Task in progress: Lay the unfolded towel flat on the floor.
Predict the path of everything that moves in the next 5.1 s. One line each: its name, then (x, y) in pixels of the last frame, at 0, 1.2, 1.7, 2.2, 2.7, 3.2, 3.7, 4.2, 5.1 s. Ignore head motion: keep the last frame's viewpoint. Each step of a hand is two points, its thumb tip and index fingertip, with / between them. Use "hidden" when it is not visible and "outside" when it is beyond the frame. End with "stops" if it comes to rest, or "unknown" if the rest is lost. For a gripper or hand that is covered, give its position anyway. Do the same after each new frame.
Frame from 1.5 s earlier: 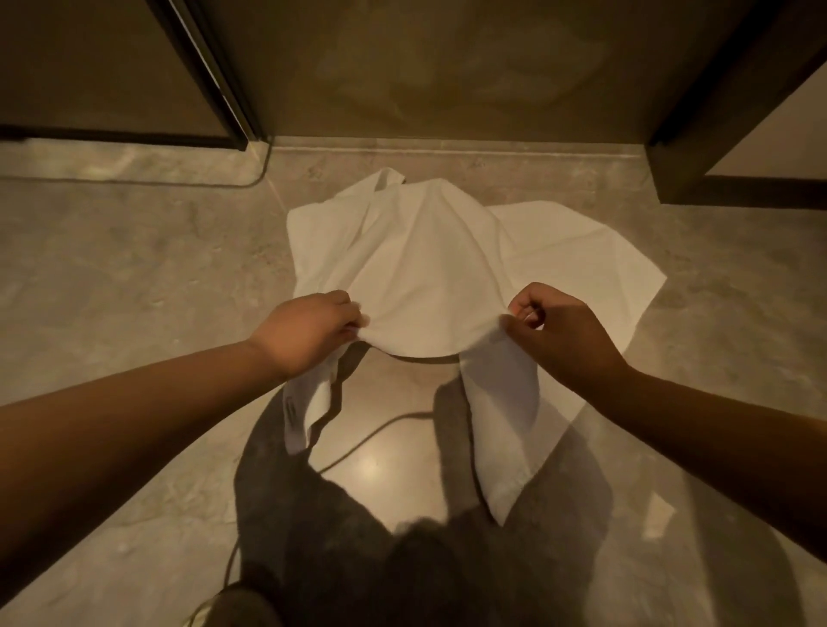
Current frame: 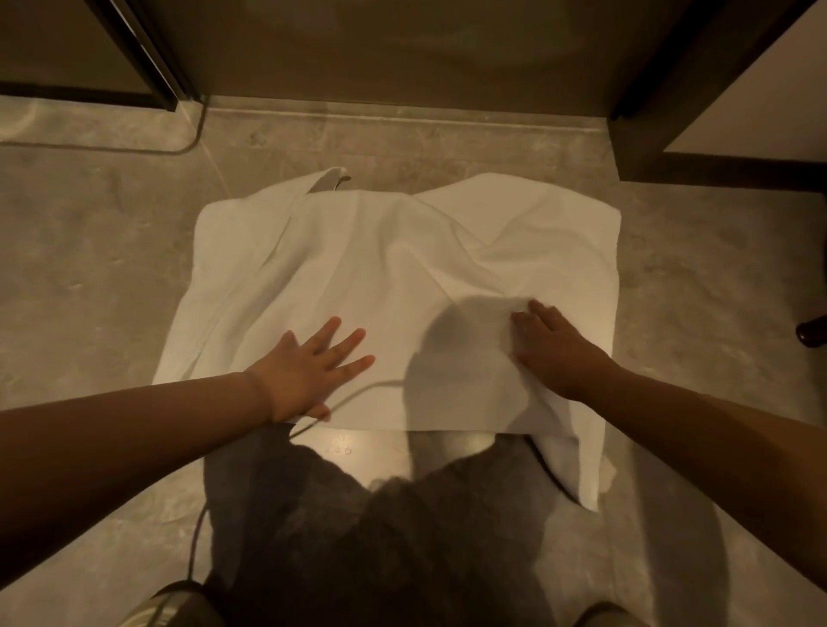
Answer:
white towel: (407, 317) (420, 344) (410, 351) (405, 352) (406, 350) (408, 350) (408, 352) (416, 341) (412, 356)
left hand: (328, 410)/(370, 352) (386, 335)/(389, 266) (395, 364)/(400, 288) (395, 243)/(399, 206) (390, 232)/(404, 221) (400, 241)/(403, 236) (393, 257)/(409, 230) (391, 244)/(388, 226) (292, 248)/(298, 237)
right hand: (515, 348)/(517, 310) (494, 321)/(512, 266) (498, 349)/(523, 290) (539, 222)/(533, 178) (547, 237)/(544, 231) (565, 237)/(563, 242) (559, 235)/(578, 211) (465, 272)/(468, 227) (452, 255)/(445, 252)

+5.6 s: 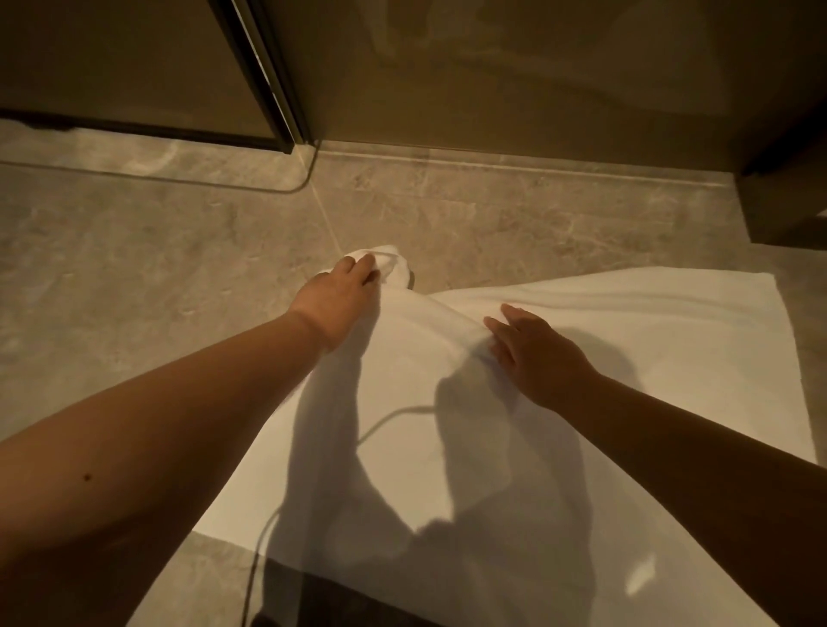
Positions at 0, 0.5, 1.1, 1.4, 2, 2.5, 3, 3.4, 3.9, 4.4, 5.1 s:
white towel: (504, 420) (490, 414) (499, 394) (491, 391) (487, 378) (488, 381) (486, 389) (476, 392) (491, 385) (506, 385) (506, 381)
left hand: (356, 291)/(373, 265) (308, 281)/(321, 262) (385, 280)/(397, 280) (364, 267)/(372, 263) (375, 268)/(373, 225) (383, 322)/(371, 257) (424, 389)/(428, 317) (453, 442)/(463, 354) (476, 438)/(482, 351) (433, 407)/(418, 325) (449, 418)/(458, 343)
right hand: (494, 345)/(490, 315) (493, 348)/(493, 318) (497, 306)/(489, 294) (503, 295)/(500, 297) (487, 322)/(499, 274) (495, 353)/(541, 303) (549, 395)/(614, 345) (594, 430)/(664, 371) (618, 423)/(680, 360) (585, 423)/(650, 358) (566, 426)/(620, 349)

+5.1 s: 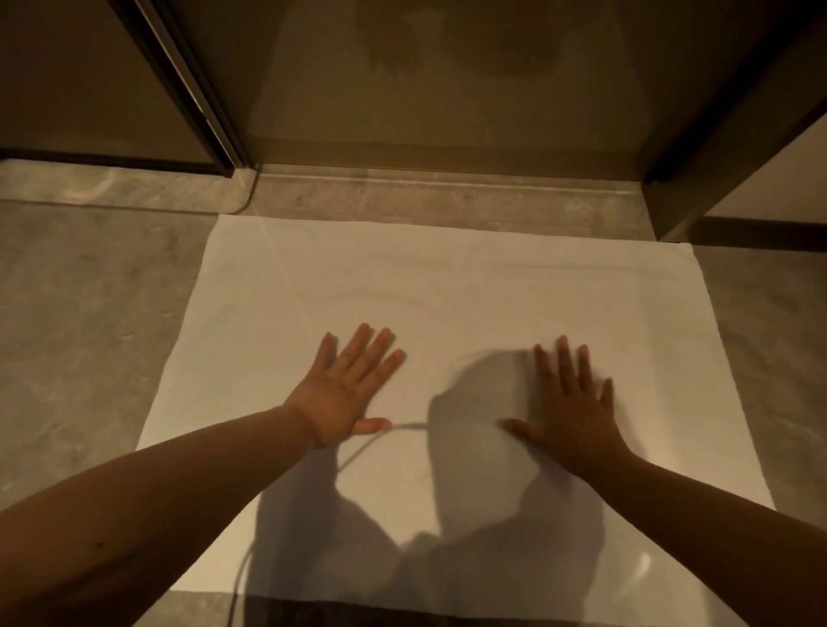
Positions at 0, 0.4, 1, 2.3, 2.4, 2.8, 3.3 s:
white towel: (442, 381) (441, 380) (420, 373) (426, 363) (427, 366) (428, 369) (438, 370)
left hand: (391, 421)/(395, 348) (385, 450)/(388, 368) (443, 384)/(439, 340) (442, 389)/(440, 339) (442, 389)/(440, 339) (442, 389)/(439, 339) (372, 347)/(360, 299)
right hand: (498, 419)/(543, 344) (526, 425)/(551, 349) (506, 358)/(518, 313) (565, 300)/(581, 266) (607, 290)/(632, 264) (589, 298)/(625, 266) (492, 355)/(498, 308)

